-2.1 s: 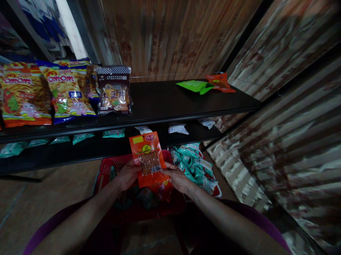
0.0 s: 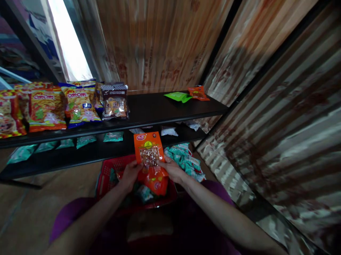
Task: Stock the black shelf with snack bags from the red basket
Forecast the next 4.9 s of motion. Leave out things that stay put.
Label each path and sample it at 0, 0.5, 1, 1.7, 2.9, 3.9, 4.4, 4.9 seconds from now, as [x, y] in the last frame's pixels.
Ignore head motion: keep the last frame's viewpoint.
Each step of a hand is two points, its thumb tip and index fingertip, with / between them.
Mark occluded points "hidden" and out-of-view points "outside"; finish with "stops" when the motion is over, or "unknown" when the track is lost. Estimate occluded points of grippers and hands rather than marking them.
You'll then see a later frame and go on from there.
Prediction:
orange spicy-strip snack packet: [150, 155] [149, 156] [150, 156] [149, 135] [151, 102] [147, 97] [140, 91] [137, 92]
left hand: [146, 164]/[145, 164] [145, 166]/[146, 164] [145, 163]/[146, 166] [142, 144]/[144, 144] unknown
right hand: [156, 162]/[154, 159] [155, 163]/[155, 160] [155, 161]/[156, 159] [156, 144]/[155, 140] [155, 106]/[157, 105] [150, 103]/[150, 101] [144, 99]/[143, 96] [142, 98]/[141, 97]

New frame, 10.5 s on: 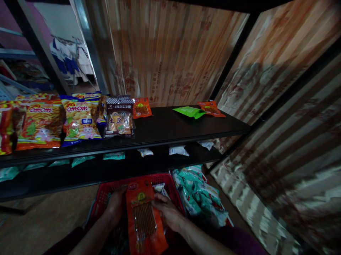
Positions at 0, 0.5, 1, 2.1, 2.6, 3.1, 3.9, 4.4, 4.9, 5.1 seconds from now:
orange spicy-strip snack packet: [144, 218] [148, 216] [149, 210] [148, 205] [150, 201] [150, 200] [143, 192] [144, 189] [146, 183] [147, 181]
right hand: [152, 202]/[151, 198] [154, 199]/[153, 198] [155, 196]/[157, 197] [156, 188]/[156, 190] [158, 185]/[158, 186] [158, 185]/[158, 185] [151, 209]/[150, 200] [154, 205]/[154, 198] [156, 199]/[155, 193] [156, 198]/[155, 191]

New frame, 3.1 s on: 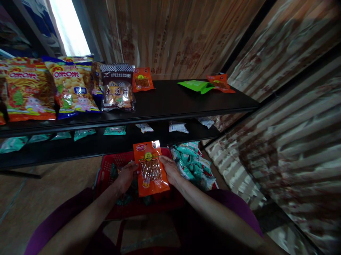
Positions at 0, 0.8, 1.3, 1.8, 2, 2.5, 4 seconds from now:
orange spicy-strip snack packet: [151, 168] [144, 162] [145, 160] [148, 154] [148, 152] [148, 154] [149, 171]
left hand: [142, 165]/[142, 164] [138, 166]/[138, 162] [141, 168]/[141, 162] [144, 170]/[144, 160] [144, 169]/[145, 158] [144, 171]/[145, 159] [139, 161]/[139, 161]
right hand: [158, 156]/[158, 157] [152, 175]/[151, 168] [155, 172]/[154, 167] [156, 168]/[155, 163] [157, 167]/[156, 162] [157, 169]/[156, 163] [158, 162]/[159, 159]

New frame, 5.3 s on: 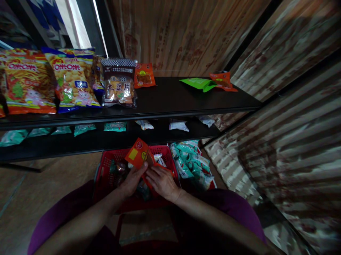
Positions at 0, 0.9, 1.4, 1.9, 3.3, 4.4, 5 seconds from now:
orange spicy-strip snack packet: [142, 157] [147, 172] [147, 170] [147, 171] [145, 158] [144, 156] [145, 155]
left hand: [146, 164]/[149, 161] [142, 160]/[145, 158] [137, 161]/[143, 158] [135, 157]/[140, 156] [136, 168]/[138, 153] [137, 167]/[136, 150] [147, 171]/[150, 161]
right hand: [148, 177]/[142, 172] [159, 156]/[158, 153] [157, 156]/[159, 152] [157, 154]/[157, 152] [155, 162]/[154, 157] [155, 166]/[153, 155] [150, 174]/[150, 160]

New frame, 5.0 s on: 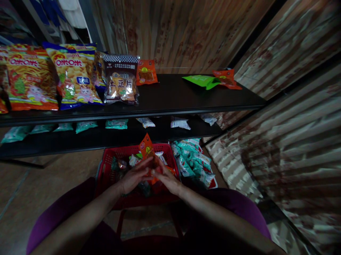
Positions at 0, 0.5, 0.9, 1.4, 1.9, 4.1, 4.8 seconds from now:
orange spicy-strip snack packet: [148, 153] [153, 153] [153, 153] [154, 159] [162, 162] [148, 73] [148, 72]
left hand: [149, 169]/[152, 158] [141, 158]/[141, 157] [147, 167]/[147, 160] [147, 173]/[147, 166] unknown
right hand: [152, 171]/[152, 158] [159, 164]/[159, 161] [159, 166]/[159, 158] [159, 169]/[158, 163] [174, 169]/[164, 167] [157, 76]/[156, 77] [156, 77]/[157, 77]

